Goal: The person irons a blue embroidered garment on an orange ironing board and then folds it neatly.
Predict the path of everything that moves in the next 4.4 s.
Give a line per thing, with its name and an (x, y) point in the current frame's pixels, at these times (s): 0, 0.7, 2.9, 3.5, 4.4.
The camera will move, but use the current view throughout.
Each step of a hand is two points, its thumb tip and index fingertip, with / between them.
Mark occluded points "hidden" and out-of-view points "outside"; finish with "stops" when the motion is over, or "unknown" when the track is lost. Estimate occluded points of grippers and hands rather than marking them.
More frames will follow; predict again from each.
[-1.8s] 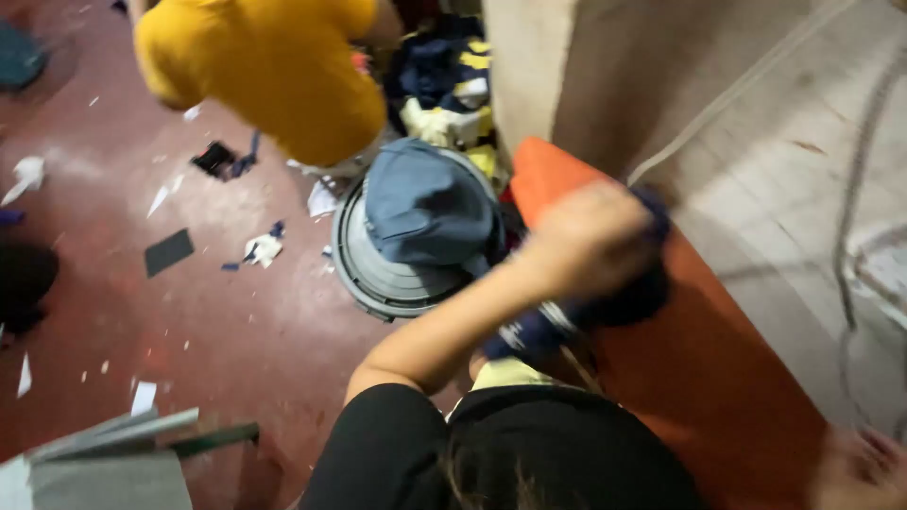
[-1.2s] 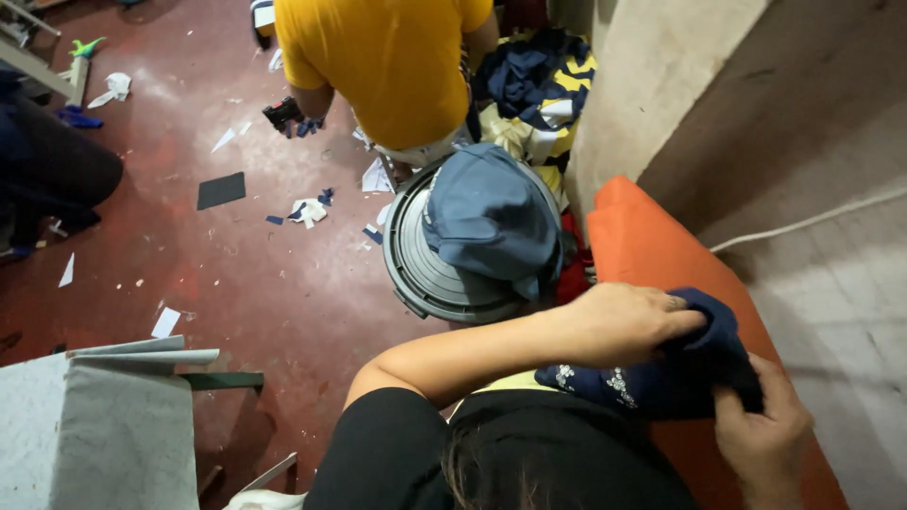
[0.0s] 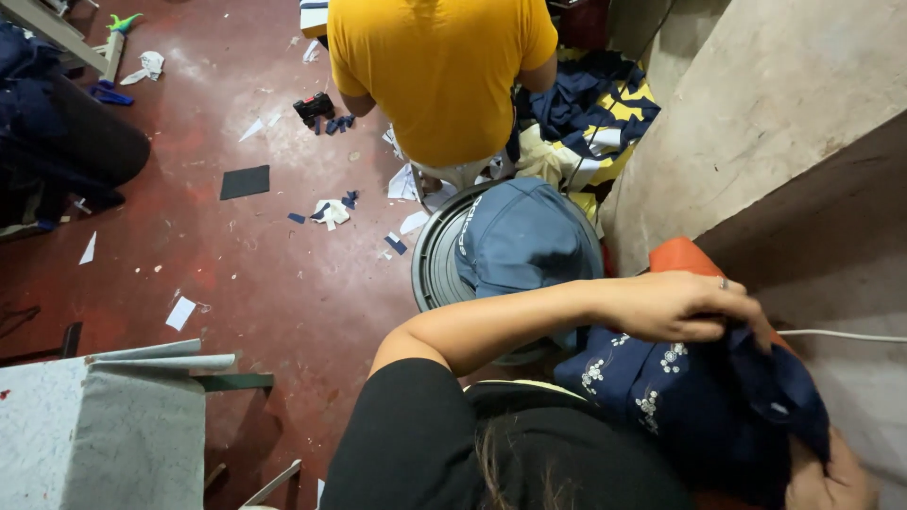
navy blue embroidered garment: (701, 404) (684, 404) (693, 389) (730, 403) (801, 221)
left hand: (717, 330)/(759, 346) (687, 384)/(680, 353) (764, 372)/(772, 361) (696, 354)/(720, 334) (897, 58)/(882, 46)
right hand: (792, 419)/(799, 418) (783, 426)/(771, 400) (840, 458)/(846, 452) (848, 469)/(847, 458) outside

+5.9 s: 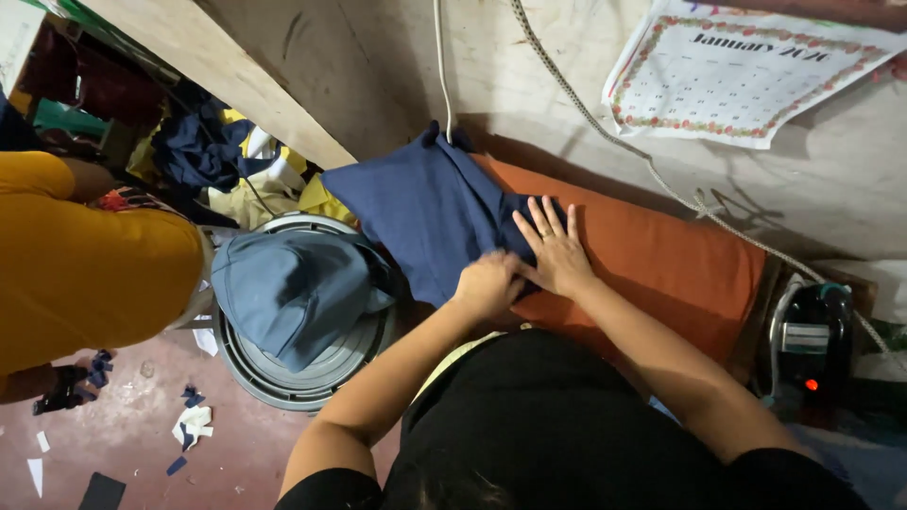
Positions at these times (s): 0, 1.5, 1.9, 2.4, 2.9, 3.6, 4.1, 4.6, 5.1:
black and teal clothes iron: (811, 340) (542, 229) (580, 246) (572, 237) (541, 235) (563, 243) (508, 251) (516, 281) (515, 289)
left hand: (523, 286)/(517, 272) (545, 325)/(546, 289) (545, 331)/(549, 290) (549, 297)/(558, 279) (540, 311)/(538, 305) (430, 296)/(425, 303) (433, 297)/(427, 300) (443, 298)/(438, 300) (432, 292)/(426, 294)
right hand: (511, 268)/(515, 213) (517, 213)/(539, 209) (559, 225)/(585, 228) (554, 223)/(584, 227) (521, 221)/(552, 217) (545, 230)/(573, 234) (479, 240)/(510, 239) (490, 291)/(523, 281) (489, 301)/(520, 291)

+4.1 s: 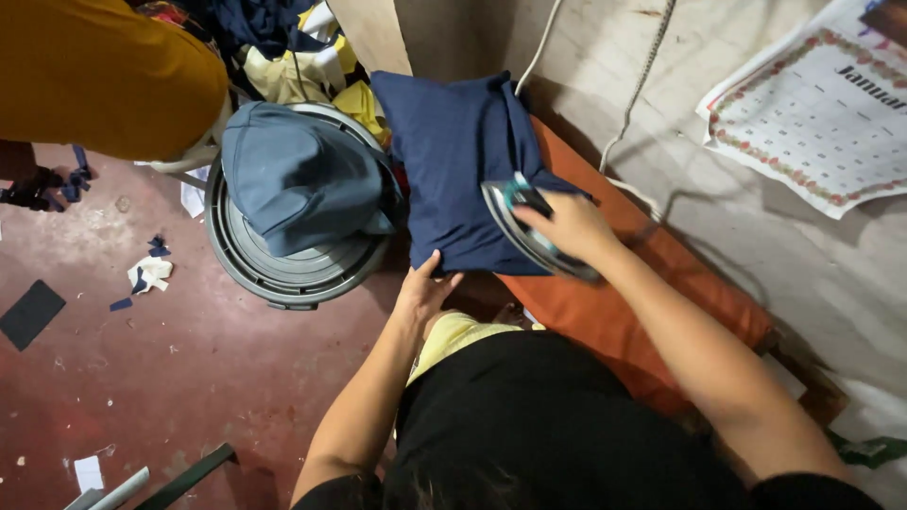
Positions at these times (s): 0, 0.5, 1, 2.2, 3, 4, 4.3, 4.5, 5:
navy blue embroidered garment: (461, 173) (475, 169) (468, 171) (478, 170) (470, 169) (470, 173) (468, 168) (470, 173) (479, 168)
black and teal clothes iron: (536, 227) (529, 259) (524, 266) (550, 276) (569, 245) (610, 251) (587, 199) (598, 231) (554, 227)
left hand: (439, 244)/(430, 245) (446, 249)/(439, 250) (439, 239)/(430, 239) (449, 237)/(440, 240) (452, 242)/(457, 258) (482, 247)/(471, 256) (482, 243)/(473, 253) (485, 237)/(477, 250) (501, 253)/(493, 261)
right hand: (513, 204)/(542, 216) (501, 258)/(536, 262) (497, 267)/(529, 271) (531, 264)/(563, 271) (557, 227)/(578, 232) (605, 219)/(622, 241) (581, 159)/(598, 179) (595, 197)/(611, 197) (532, 203)/(563, 213)

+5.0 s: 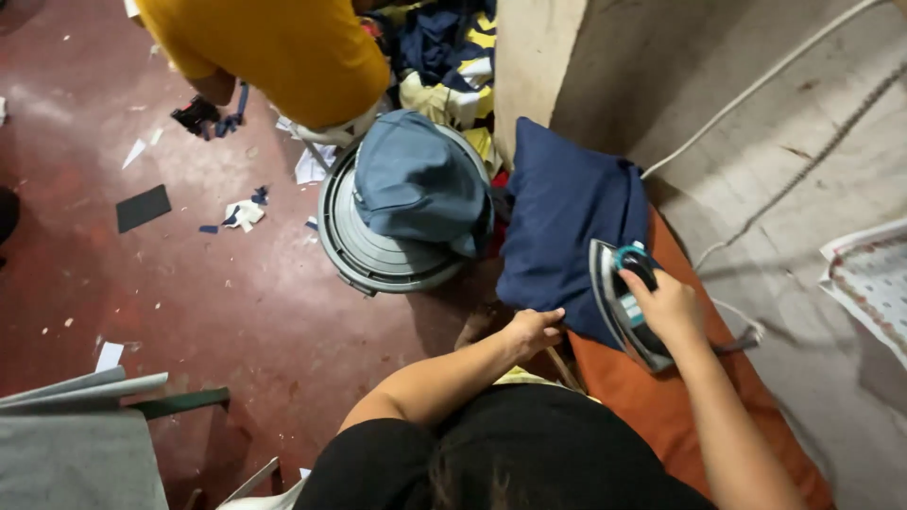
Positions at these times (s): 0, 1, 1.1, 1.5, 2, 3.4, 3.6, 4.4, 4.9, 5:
black and teal clothes iron: (633, 300) (633, 332) (627, 321) (637, 341) (647, 358) (612, 279) (614, 304) (603, 336) (613, 312) (604, 295)
left hand: (565, 312)/(552, 317) (556, 305)/(544, 313) (559, 302)/(548, 312) (554, 297)/(549, 307) (531, 291)/(514, 292) (534, 273)/(525, 287) (525, 284)/(500, 291) (520, 272)/(510, 272) stops
right hand: (623, 271)/(646, 292) (611, 310)/(637, 326) (607, 300)/(632, 320) (618, 318)/(641, 339) (632, 342)/(659, 359) (605, 251)/(621, 271) (600, 279)/(620, 298) (577, 329)/(608, 338) (605, 285)/(622, 306) (594, 270)/(615, 293)

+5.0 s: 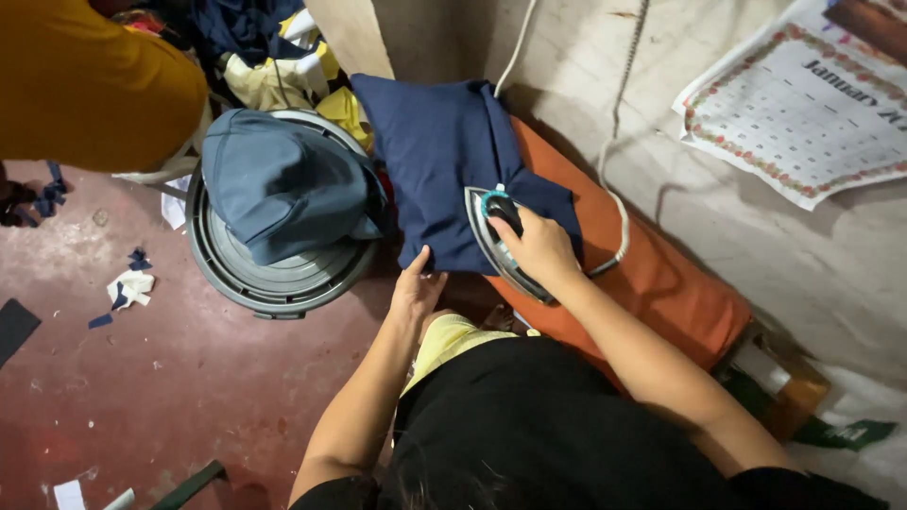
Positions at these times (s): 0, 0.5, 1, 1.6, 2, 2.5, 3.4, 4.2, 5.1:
navy blue embroidered garment: (446, 170) (458, 170) (460, 170) (456, 174) (455, 177) (457, 174) (458, 184) (230, 93) (413, 200)
black and teal clothes iron: (507, 241) (562, 213) (578, 185) (579, 223) (594, 231) (644, 294) (766, 414) (758, 411) (758, 411)
left hand: (430, 242)/(425, 246) (444, 234)/(429, 228) (444, 238)/(434, 229) (435, 248)/(429, 243) (435, 245)/(428, 238) (414, 246)/(407, 243) (382, 212)/(395, 210) (137, 287)/(167, 228) (315, 129)/(321, 137)
right hand: (487, 221)/(517, 233) (563, 175)/(576, 196) (570, 140)/(586, 162) (558, 195)/(583, 212) (576, 192)/(596, 210) (619, 262)/(634, 277) (788, 375)/(771, 409) (536, 197)/(569, 147) (510, 268)/(512, 241)

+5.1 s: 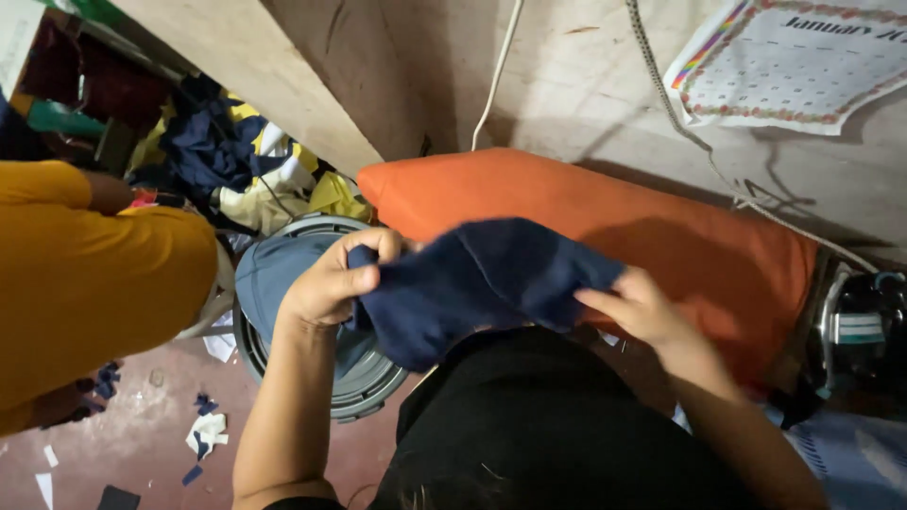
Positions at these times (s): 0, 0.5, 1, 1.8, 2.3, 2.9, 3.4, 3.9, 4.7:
navy blue embroidered garment: (475, 283) (522, 251) (520, 249) (526, 250) (520, 252) (505, 255) (507, 257) (499, 266) (499, 270)
black and teal clothes iron: (864, 329) (864, 329) (864, 329) (864, 329) (868, 343) (598, 258) (600, 266) (547, 247) (530, 238)
left hand: (388, 276)/(385, 273) (469, 207)/(465, 196) (507, 215)/(494, 204) (504, 198)/(492, 202) (499, 197)/(490, 203) (492, 202)/(480, 204) (476, 219)/(467, 222) (458, 224)/(452, 231) (458, 222)/(454, 230)
right hand: (578, 299)/(569, 273) (586, 261)/(606, 252) (584, 248)/(594, 249) (699, 268)/(726, 250) (873, 335)/(874, 344) (568, 254)/(596, 247) (578, 264)/(608, 260) (521, 241)/(556, 240) (504, 237)/(527, 224)

